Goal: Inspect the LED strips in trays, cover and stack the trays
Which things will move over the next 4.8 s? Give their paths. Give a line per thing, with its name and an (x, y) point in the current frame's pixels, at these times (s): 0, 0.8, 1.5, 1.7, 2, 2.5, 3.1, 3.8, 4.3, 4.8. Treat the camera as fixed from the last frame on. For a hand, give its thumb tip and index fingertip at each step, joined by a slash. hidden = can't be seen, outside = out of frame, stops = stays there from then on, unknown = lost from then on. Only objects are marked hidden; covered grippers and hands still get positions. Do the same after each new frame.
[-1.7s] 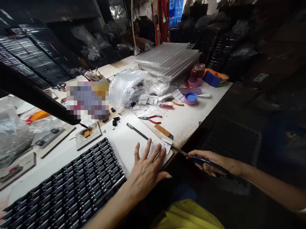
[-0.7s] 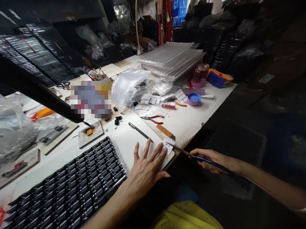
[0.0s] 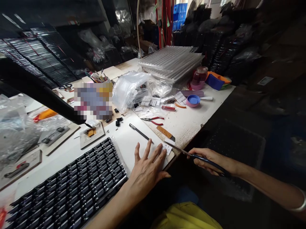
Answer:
large black-handled scissors: (197, 157) (172, 137) (164, 121) (166, 118) stops
black pen: (141, 132) (141, 132) (141, 132) (141, 132) (141, 132) (141, 132) (138, 131) (161, 151) stops
small white paper label: (168, 148) (158, 149) (158, 149) (158, 149) (155, 150) (143, 153) (139, 156) stops
tray of black LED strips: (73, 188) (73, 188) (73, 188) (73, 188) (73, 188) (73, 188) (57, 216) (53, 214) stops
left hand: (170, 174)/(167, 151) (162, 182)/(160, 158) (166, 184)/(156, 158) (166, 183)/(156, 157) (150, 194)/(143, 167) (95, 227)/(95, 209) (142, 190)/(141, 164) stops
right hand: (191, 161)/(188, 160) (171, 141)/(174, 139) (166, 120)/(164, 116) (156, 131)/(156, 132) (154, 149)/(156, 150) (141, 154)/(142, 151) (144, 138)/(147, 138) (141, 160)/(144, 161) (140, 161)/(143, 165) (140, 161)/(144, 164)

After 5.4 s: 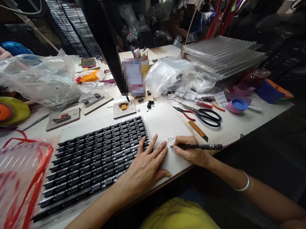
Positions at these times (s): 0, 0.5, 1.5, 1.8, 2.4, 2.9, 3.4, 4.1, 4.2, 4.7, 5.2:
small white paper label: (170, 141) (170, 141) (168, 140) (154, 143) (173, 152) (120, 175) (48, 207) (126, 190) (143, 183) (152, 171) (153, 169)
flat orange-handled blade: (198, 130) (198, 130) (198, 130) (198, 130) (198, 130) (198, 130) (196, 131) (173, 153) (173, 138) (149, 128) (146, 137)
tray of black LED strips: (95, 163) (95, 163) (109, 155) (112, 153) (121, 158) (117, 162) stops
left hand: (171, 174)/(170, 149) (171, 174)/(170, 150) (47, 195)/(45, 177) (45, 199)/(44, 186) (60, 205)/(43, 188) (125, 210)/(133, 209) (48, 210)/(55, 198) (120, 196)/(124, 192) (136, 189)/(142, 187) (147, 176)/(153, 170) (148, 174)/(154, 167)
right hand: (174, 145)/(179, 151) (175, 145)/(180, 150) (170, 138)/(172, 139) (156, 145)/(157, 142) (175, 154)/(177, 156) (185, 170)/(182, 168) (196, 135)/(200, 135) (178, 153)/(181, 157) (175, 145)/(177, 146) (142, 136)/(141, 128) (143, 139)/(137, 125)

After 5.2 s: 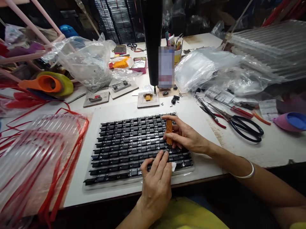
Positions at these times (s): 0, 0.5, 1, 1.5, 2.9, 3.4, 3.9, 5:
small white paper label: (173, 167) (173, 166) (174, 166) (174, 166) (172, 145) (173, 145) (169, 150) hidden
flat orange-handled blade: (169, 132) (170, 132) (169, 133) (170, 133) (198, 116) stops
clear ribbed plastic tray lid: (38, 160) (38, 160) (38, 160) (38, 160) hidden (28, 165) outside (151, 121)
right hand: (167, 134)/(162, 118) (167, 134)/(163, 118) (167, 134)/(162, 121) (166, 136)/(161, 120) (177, 142)/(174, 137) (176, 162)/(169, 153) (174, 167)/(166, 155) (175, 165)/(170, 149)

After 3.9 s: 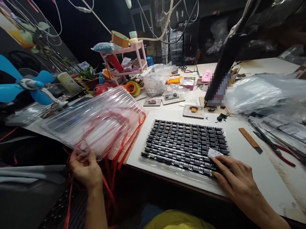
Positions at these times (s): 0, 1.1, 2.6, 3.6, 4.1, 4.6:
clear ribbed plastic tray lid: (96, 121) (187, 134) (157, 114) hidden hidden (194, 143)
left hand: (96, 151)/(79, 149) (138, 135)/(138, 128) (127, 131)/(128, 125) unknown
right hand: (216, 172)/(212, 156) (218, 170)/(218, 153) (219, 165)/(212, 150) (220, 163)/(218, 151) (230, 163)/(228, 148) (246, 157)/(238, 141)

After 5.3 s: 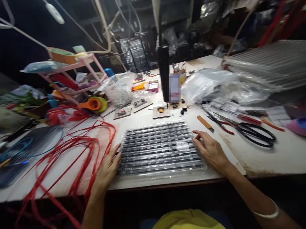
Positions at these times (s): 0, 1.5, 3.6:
small white paper label: (182, 146) hidden outside
tray of black LED strips: (160, 150) (158, 149) outside
clear ribbed plastic tray lid: (160, 150) (158, 148) outside
left hand: (123, 152)/(122, 143) (127, 150)/(126, 141) outside/(304, 183)
right hand: (194, 138)/(193, 133) (198, 141)/(188, 132) outside

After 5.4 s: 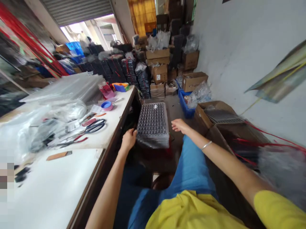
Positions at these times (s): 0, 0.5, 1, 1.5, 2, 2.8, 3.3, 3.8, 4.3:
left hand: (139, 130)/(136, 128) (161, 121)/(159, 114) (161, 121)/(159, 115) (161, 121)/(159, 115) (162, 121)/(159, 115) (145, 118)/(143, 115) (142, 118)/(142, 117) unknown
right hand: (170, 120)/(170, 120) (168, 122)/(167, 124) (166, 120)/(166, 124) (166, 121)/(166, 124) (166, 126)/(165, 121) (159, 113)/(164, 109) (158, 115)/(161, 109) (148, 120)/(152, 113) unknown

